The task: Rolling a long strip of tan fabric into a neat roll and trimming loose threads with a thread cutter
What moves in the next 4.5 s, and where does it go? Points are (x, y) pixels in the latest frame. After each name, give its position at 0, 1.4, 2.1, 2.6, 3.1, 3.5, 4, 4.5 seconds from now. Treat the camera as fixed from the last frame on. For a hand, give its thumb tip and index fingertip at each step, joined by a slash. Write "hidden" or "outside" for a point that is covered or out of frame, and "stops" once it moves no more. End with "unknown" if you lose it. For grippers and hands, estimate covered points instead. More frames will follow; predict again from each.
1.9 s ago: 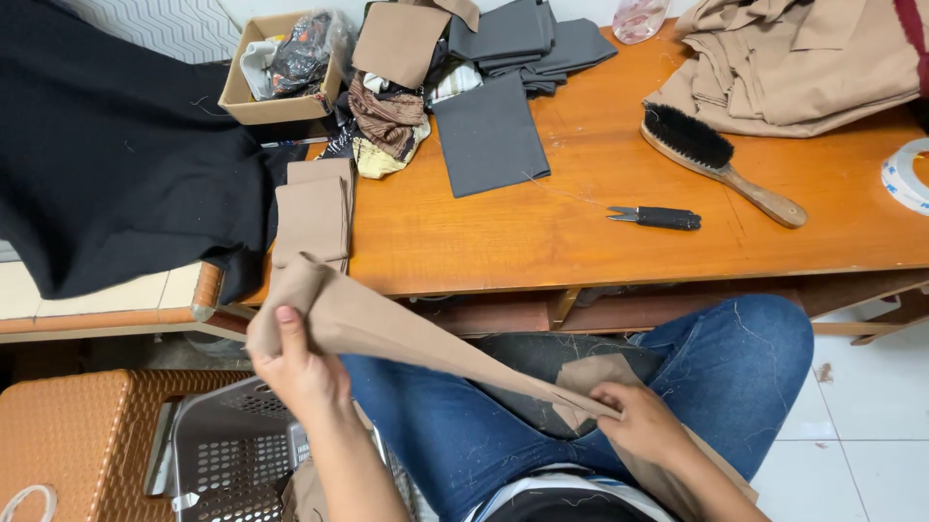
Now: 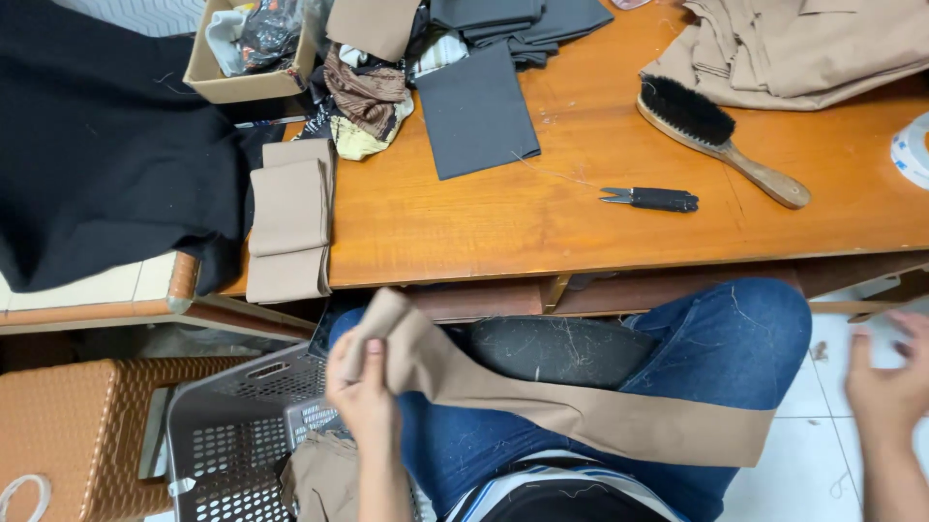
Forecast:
long tan fabric strip: (508, 396) (534, 389) (526, 385) (529, 385) (538, 386) (528, 385) (520, 399) (525, 389)
left hand: (372, 344)/(359, 336) (529, 400)/(505, 345) (507, 377)/(500, 350) (511, 377)/(504, 352) (524, 387)/(512, 356) (505, 377)/(494, 349) (474, 364)/(471, 344) (497, 369)/(495, 355)
right hand: (814, 327)/(833, 308) (539, 371)/(529, 345) (556, 367)/(554, 343) (573, 352)/(565, 351) (610, 329)/(598, 336) (685, 309)/(675, 311) (843, 272)/(844, 282) (576, 359)/(567, 336)

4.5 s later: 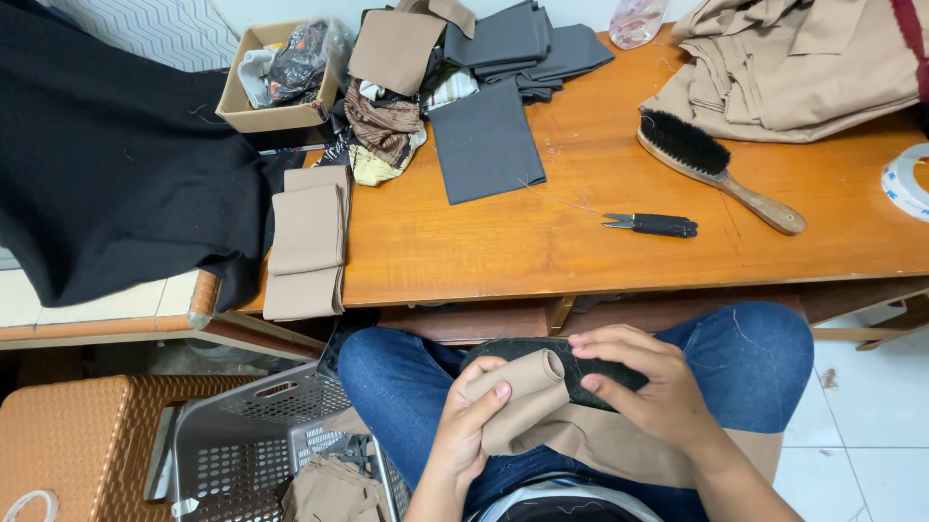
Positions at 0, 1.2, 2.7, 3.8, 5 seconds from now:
long tan fabric strip: (534, 406) (532, 404) (463, 413) (493, 415) (522, 384)
left hand: (507, 385)/(505, 372) (500, 383)/(493, 365) (260, 380)/(264, 349) (472, 419)/(476, 398) (514, 397)/(499, 371)
right hand: (584, 375)/(576, 353) (578, 370)/(571, 385) (713, 350)/(694, 342) (505, 431)/(480, 385) (531, 401)/(509, 340)

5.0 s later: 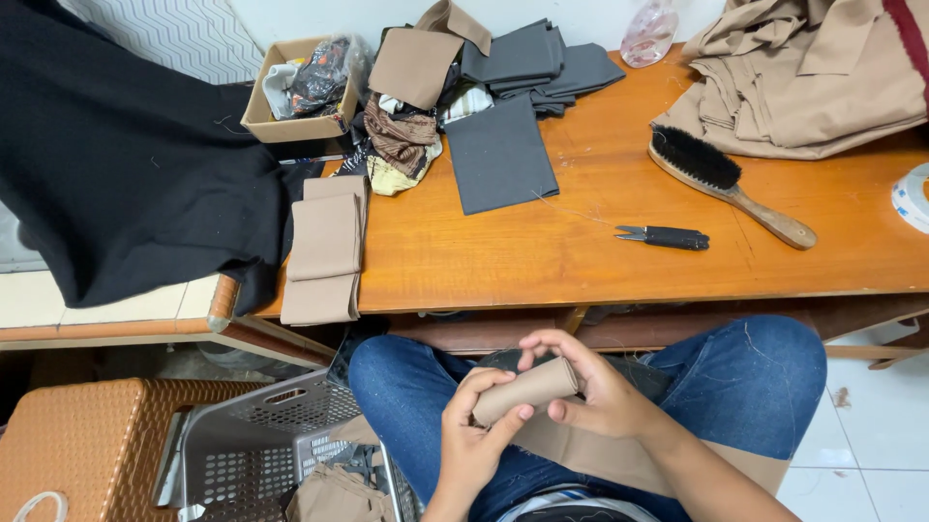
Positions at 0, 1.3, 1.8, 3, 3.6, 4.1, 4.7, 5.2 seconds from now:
long tan fabric strip: (537, 391) (541, 387) (541, 388) (558, 402) (572, 412) (571, 408) stops
left hand: (529, 404)/(514, 378) (525, 409)/(502, 363) (514, 406)/(507, 370) (545, 423)/(525, 366) (555, 428)/(551, 396) (554, 411)/(536, 412) (559, 415)/(551, 396) (563, 447)/(527, 374)
right hand: (547, 408)/(525, 348) (539, 394)/(537, 353) (541, 399)/(544, 332) (553, 423)/(564, 384) (558, 440)/(562, 378) (553, 438)/(563, 368) (565, 432)/(573, 386) (563, 422)/(569, 375)

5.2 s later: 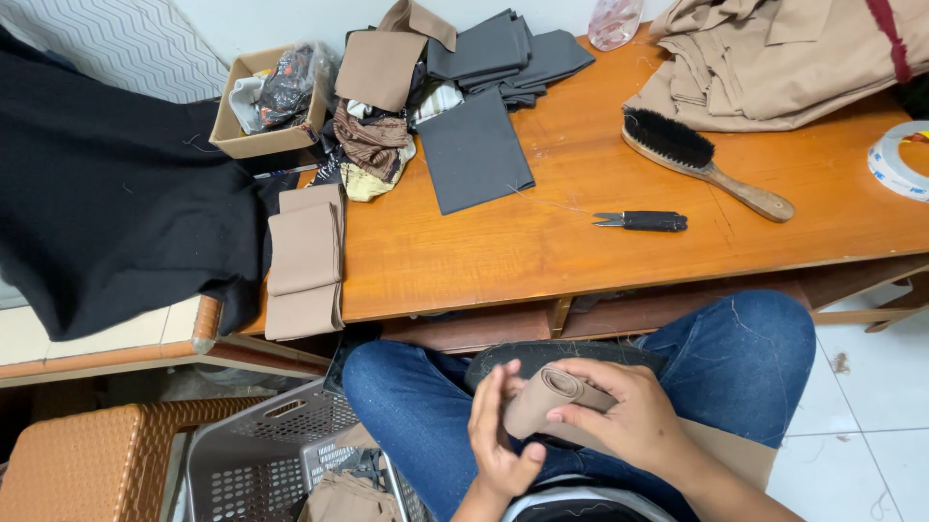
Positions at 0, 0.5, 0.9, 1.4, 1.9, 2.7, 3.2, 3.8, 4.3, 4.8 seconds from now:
long tan fabric strip: (556, 399) (577, 408) (554, 406) (566, 406) (581, 411) (574, 406) (570, 401) (597, 420) (605, 418) (607, 415)
left hand: (546, 442)/(508, 372) (537, 412)/(520, 391) (532, 413)/(519, 393) (532, 414)/(518, 393) (549, 416)/(533, 393) (548, 410)/(533, 388) (536, 404)/(521, 384) (532, 412)/(518, 392) (522, 405)/(506, 383) (521, 403)/(505, 379)
right hand: (548, 416)/(551, 369) (600, 372)/(601, 377) (565, 398)/(558, 384) (573, 373)/(562, 376) (610, 359)/(598, 369) (594, 426)/(594, 388) (594, 403)/(593, 410) (757, 305)/(760, 311) unknown

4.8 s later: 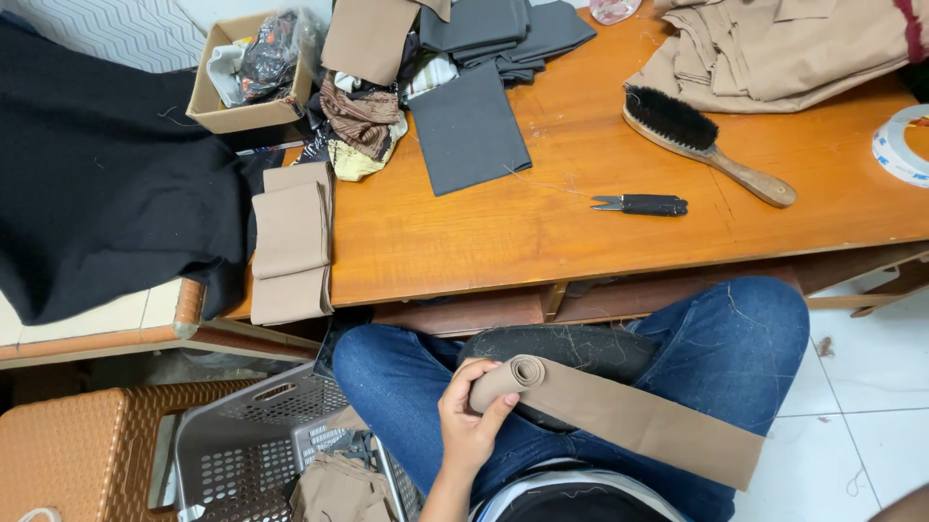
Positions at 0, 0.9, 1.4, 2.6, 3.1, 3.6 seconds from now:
long tan fabric strip: (602, 406) (592, 408) (592, 407) (576, 390) (577, 391) (591, 392)
left hand: (516, 393)/(499, 369) (513, 398)/(495, 374) (513, 400)/(497, 375) (535, 407)/(522, 380) (534, 405)/(519, 379) (527, 402)/(515, 378)
right hand: (879, 316)/(868, 309) (680, 321)/(665, 332) (635, 360)/(617, 349) (632, 350)/(624, 367) (798, 412)/(764, 376) (684, 387)/(676, 405)

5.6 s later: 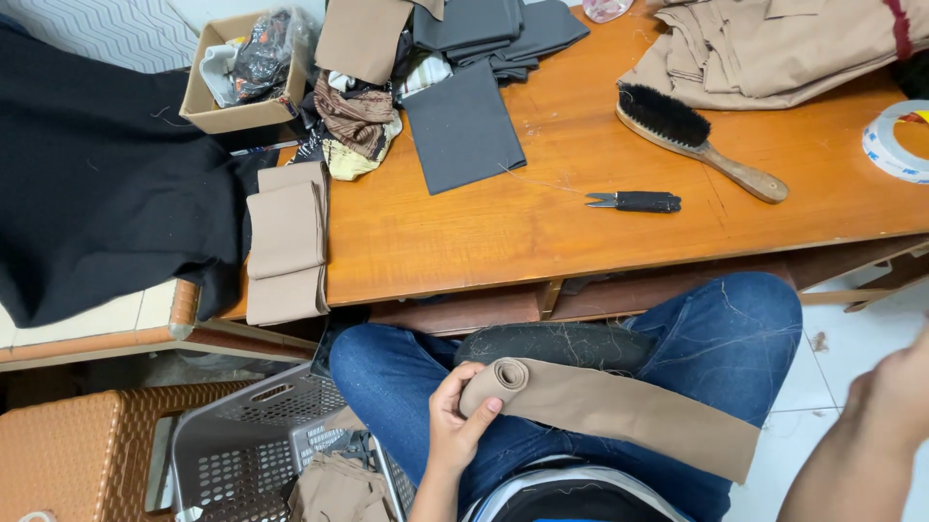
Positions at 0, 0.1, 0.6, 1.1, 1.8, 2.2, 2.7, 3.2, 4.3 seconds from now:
long tan fabric strip: (595, 403) (597, 405) (576, 395) (568, 400) (554, 383) (548, 376) (540, 396) (542, 382) (488, 265)
left hand: (498, 399)/(492, 377) (498, 398)/(491, 375) (490, 395)/(483, 373) (476, 388)/(471, 365) (460, 379)/(455, 361) (445, 375)/(440, 359) (440, 375)/(434, 359) (440, 374)/(433, 357) (413, 155)/(397, 133)

